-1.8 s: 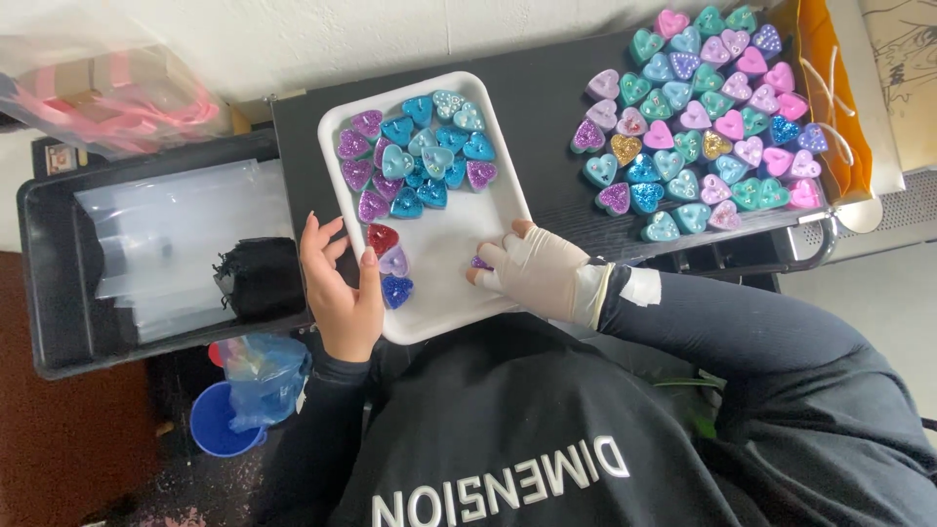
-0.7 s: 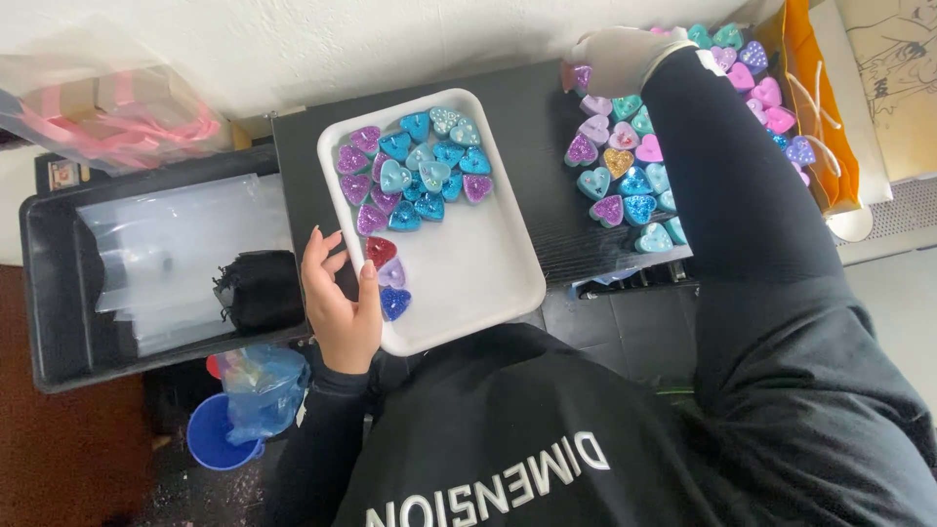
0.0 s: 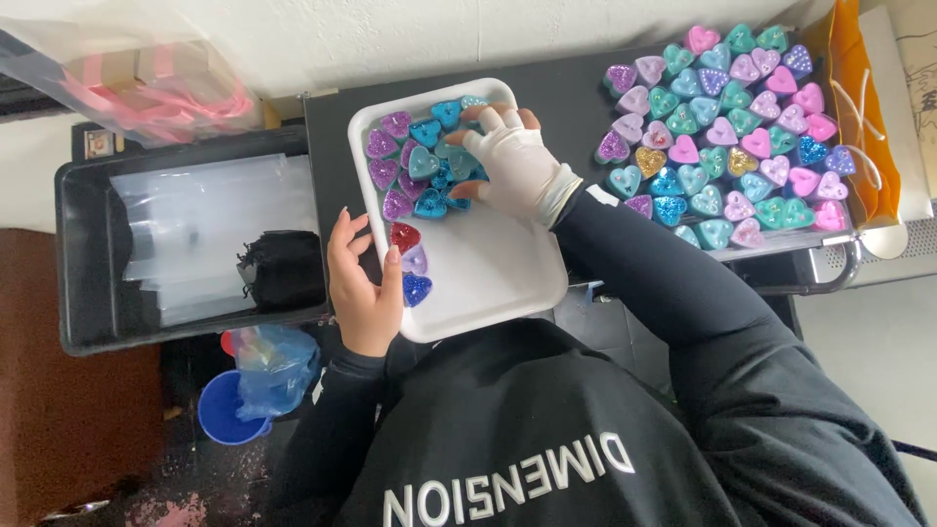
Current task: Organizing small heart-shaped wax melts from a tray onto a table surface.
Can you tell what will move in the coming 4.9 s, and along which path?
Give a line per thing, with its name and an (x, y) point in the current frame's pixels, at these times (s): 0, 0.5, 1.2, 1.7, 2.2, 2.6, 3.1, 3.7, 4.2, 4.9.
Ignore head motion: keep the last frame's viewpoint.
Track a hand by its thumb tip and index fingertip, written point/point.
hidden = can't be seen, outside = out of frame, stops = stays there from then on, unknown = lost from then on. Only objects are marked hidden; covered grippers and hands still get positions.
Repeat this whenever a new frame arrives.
light blue heart wax melt: (461, 162) (460, 150) (585, 96) (593, 94) stops
light blue heart wax melt: (423, 162) (423, 162) (423, 162) (424, 162) (464, 146) (570, 167) (588, 127) (595, 123) stops
purple glitter heart wax melt: (505, 180) (505, 180) (505, 180) (505, 180) (505, 180) (505, 180) (505, 180) (505, 180) (513, 196) (525, 221)
blue glitter heart wax melt: (479, 175) (479, 175) (479, 175) (479, 175) (479, 175) (479, 175) (479, 175) (477, 175) (498, 223) (494, 235)
blue glitter heart wax melt: (457, 199) (457, 199) (457, 199) (457, 199) (457, 199) (457, 199) (457, 199) (457, 199) (460, 218) (460, 227)
right hand: (458, 201)/(453, 140) (459, 180)/(459, 134) (581, 116)/(582, 78) (438, 188)/(411, 143) (482, 170)/(475, 122) (566, 189)/(585, 156) (565, 162)/(583, 117) (497, 217)/(470, 160) (514, 256)/(492, 212) (526, 270)/(511, 207)

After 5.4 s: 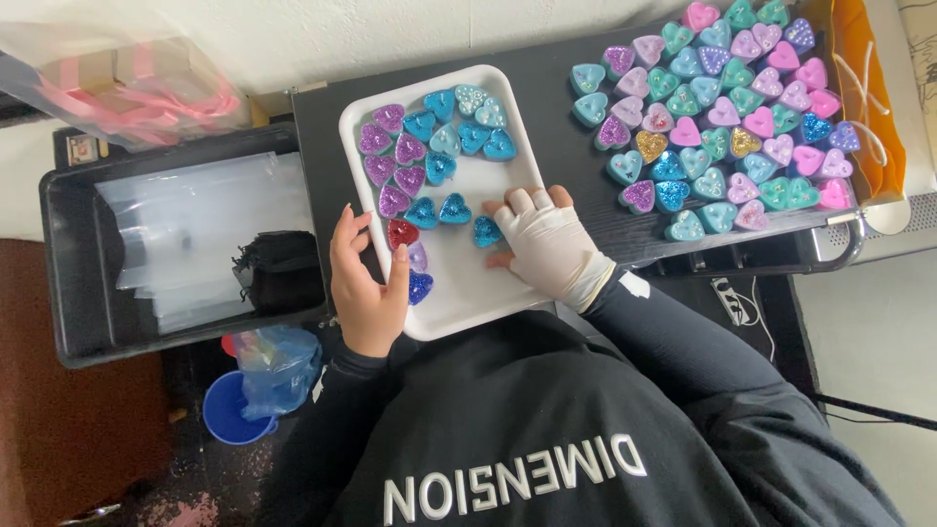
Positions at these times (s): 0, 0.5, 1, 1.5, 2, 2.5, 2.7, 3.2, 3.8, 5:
blue glitter heart wax melt: (488, 231) (497, 243) (505, 260) (610, 243) (619, 215) stops
blue glitter heart wax melt: (454, 209) (454, 209) (454, 209) (454, 209) (454, 209) (438, 229) (449, 237) (583, 179) (596, 166) (591, 162)
left hand: (402, 248)/(346, 209) (403, 247)/(349, 207) (403, 249)/(348, 209) (403, 246)/(354, 206) (394, 244)/(347, 207) (386, 245)/(337, 208) (388, 246)/(339, 209) (394, 244)/(346, 206) (394, 245)/(346, 207) (338, 286)/(331, 210)
right hand: (491, 263)/(488, 206) (503, 267)/(485, 234) (519, 276)/(492, 252) (613, 264)/(605, 224) (610, 236)/(622, 190) (455, 253)/(445, 226) (455, 256)/(452, 227) (579, 198)/(589, 159) (591, 187)/(597, 142) (434, 311)/(407, 257)

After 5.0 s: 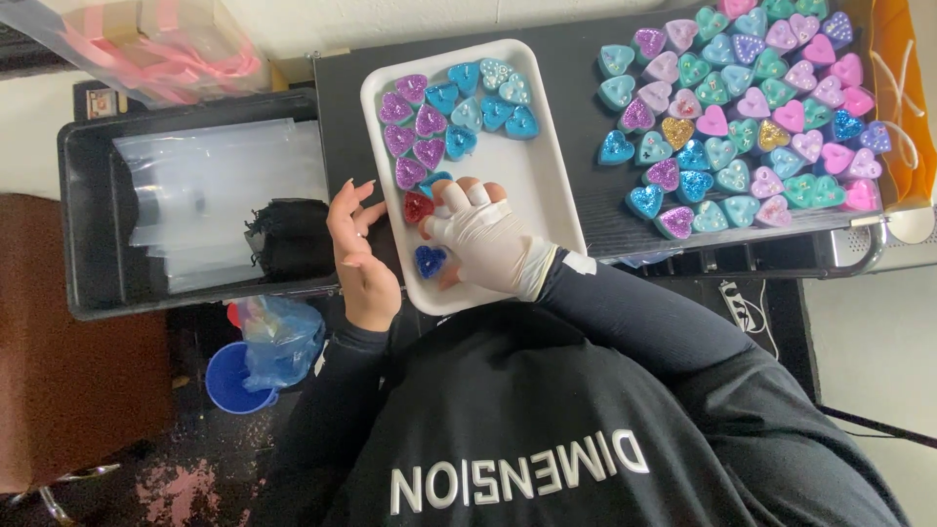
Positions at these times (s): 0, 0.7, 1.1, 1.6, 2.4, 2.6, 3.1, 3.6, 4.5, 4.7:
lavender heart wax melt: (430, 230) (519, 235) (559, 247) (812, 158) (760, 160) stops
dark blue glitter heart wax melt: (429, 261) (429, 261) (428, 265) (465, 266) (566, 272) (615, 277) (781, 222) (812, 164) (829, 167) (829, 167)
left hand: (355, 259)/(350, 184) (452, 293)/(415, 249) (442, 281)/(417, 253) (485, 285)/(457, 249) (572, 288)/(560, 249) (617, 293)/(619, 254) (605, 286)/(603, 231) (551, 275)/(543, 232) (428, 233)/(385, 203) (429, 231)/(391, 204)
right hand: (447, 293)/(423, 237) (520, 255)/(515, 229) (551, 271)/(545, 248) (783, 176)/(821, 136) (688, 263)/(707, 214) (633, 305)/(621, 249) (796, 237)/(798, 211) (817, 172)/(829, 156) (506, 236)/(510, 205) (457, 222)/(459, 184)

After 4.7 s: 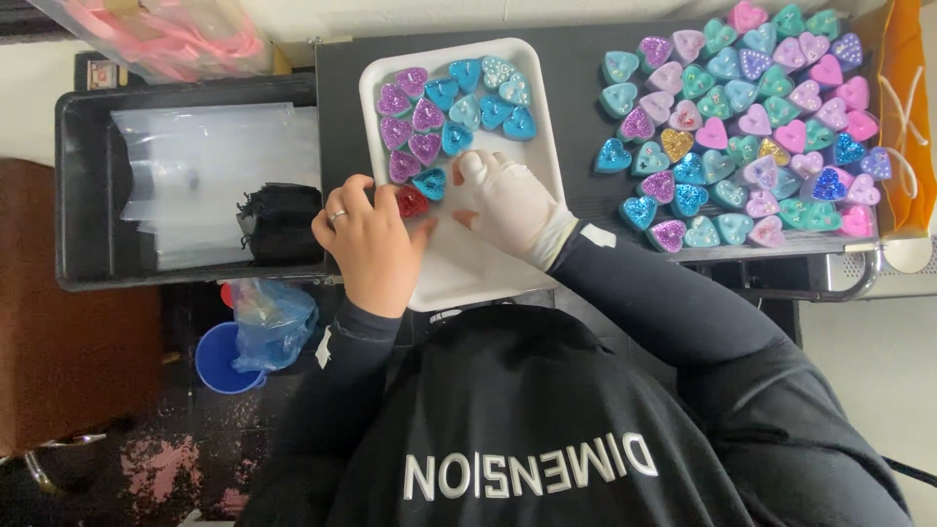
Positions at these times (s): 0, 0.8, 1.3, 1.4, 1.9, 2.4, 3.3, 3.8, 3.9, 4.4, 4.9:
blue glitter heart wax melt: (429, 183) (461, 184) (457, 165) (458, 164) (560, 183) (762, 130) (742, 129) stops
red glitter heart wax melt: (410, 202) (413, 221) (422, 228) (423, 233) (438, 224) (501, 215) (636, 229) (852, 143) (826, 122) (779, 110) (780, 99)
left hand: (429, 223)/(393, 193) (429, 242)/(406, 210) (431, 250)/(417, 214) (432, 254)/(419, 218) (448, 250)/(434, 209) (509, 240)/(495, 199) (633, 253)/(642, 204) (561, 234)/(550, 184) (539, 230)/(527, 182) (491, 225)/(472, 182) (437, 181)/(377, 104)
right hand: (458, 216)/(463, 177) (478, 222)/(474, 176) (445, 214)/(475, 169) (438, 195)/(473, 152) (550, 208)/(581, 169) (749, 153)/(791, 117) (647, 238)/(625, 203) (833, 164)/(865, 137) (797, 142)/(830, 92) (760, 138)/(769, 88) (631, 209)/(632, 155)

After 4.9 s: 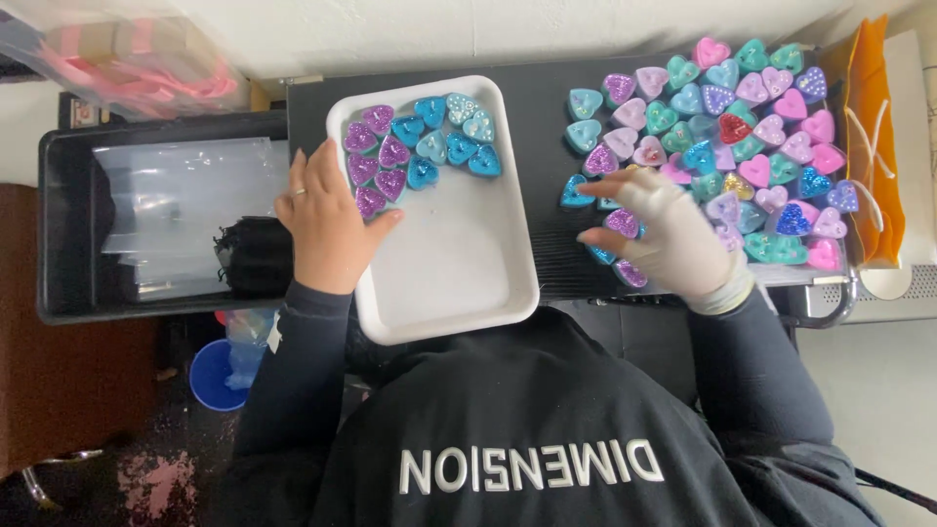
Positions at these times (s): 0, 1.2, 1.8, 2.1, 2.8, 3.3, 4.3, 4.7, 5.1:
purple glitter heart wax melt: (389, 183) (389, 183) (428, 226) (421, 229) (713, 281) (682, 291) (761, 301) (769, 257) (765, 248)
purple glitter heart wax melt: (369, 202) (369, 202) hidden hidden hidden (703, 308) (784, 320) hidden hidden
purple glitter heart wax melt: (362, 170) hidden (392, 241) (399, 242) (426, 239) (434, 240) stops
left hand: (398, 213)/(329, 143) (432, 261)/(396, 184) (402, 256)/(393, 206) (412, 260)/(401, 206) (438, 261)/(431, 198) (448, 262)/(437, 197) (455, 266)/(443, 199) stops
right hand: (582, 243)/(581, 188) (488, 287)/(487, 235) (437, 248)/(437, 199) (425, 245)/(423, 201) (673, 298)/(708, 261) (652, 312)/(672, 270) (712, 318)/(748, 278) (727, 270)/(773, 240) (722, 263)/(765, 228)

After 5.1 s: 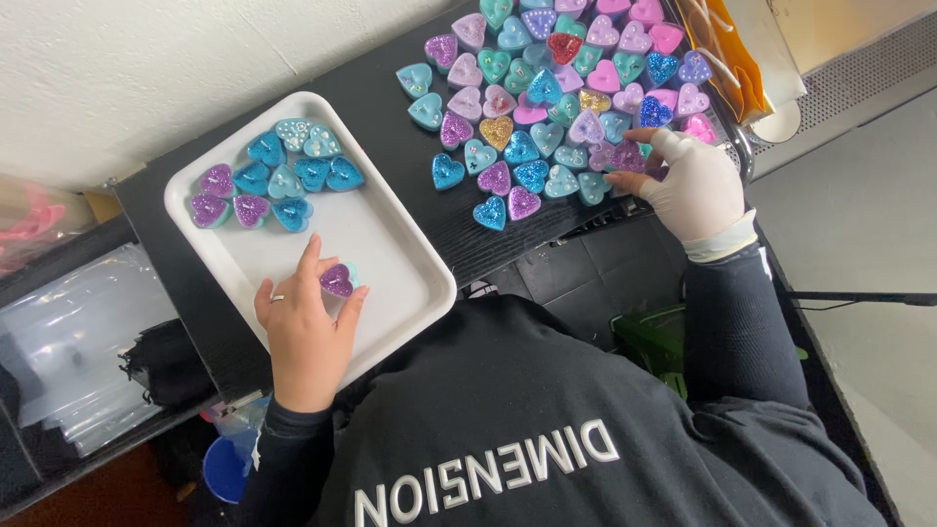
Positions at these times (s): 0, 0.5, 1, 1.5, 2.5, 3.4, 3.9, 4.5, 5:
purple glitter heart wax melt: hidden hidden (741, 166) (697, 80) (656, 88) stops
purple glitter heart wax melt: (338, 280) (340, 281) (342, 280) (365, 280) (486, 249) (576, 166) (631, 70) (613, 72) (613, 72)
left hand: (363, 295)/(312, 239) (365, 295)/(314, 239) (367, 293)/(317, 239) (389, 292)/(335, 237) (499, 271)/(479, 189) (519, 275)/(490, 222) (402, 289)/(306, 255) (280, 286)/(193, 243) (307, 253)/(189, 186)
right hand: (608, 184)/(633, 134) (615, 183)/(632, 130) (682, 180)/(713, 148) (693, 95)/(680, 70) (618, 195)/(605, 153) (567, 192)/(555, 148) (628, 93)/(634, 47) (419, 227)/(400, 184) (376, 239)/(334, 163)

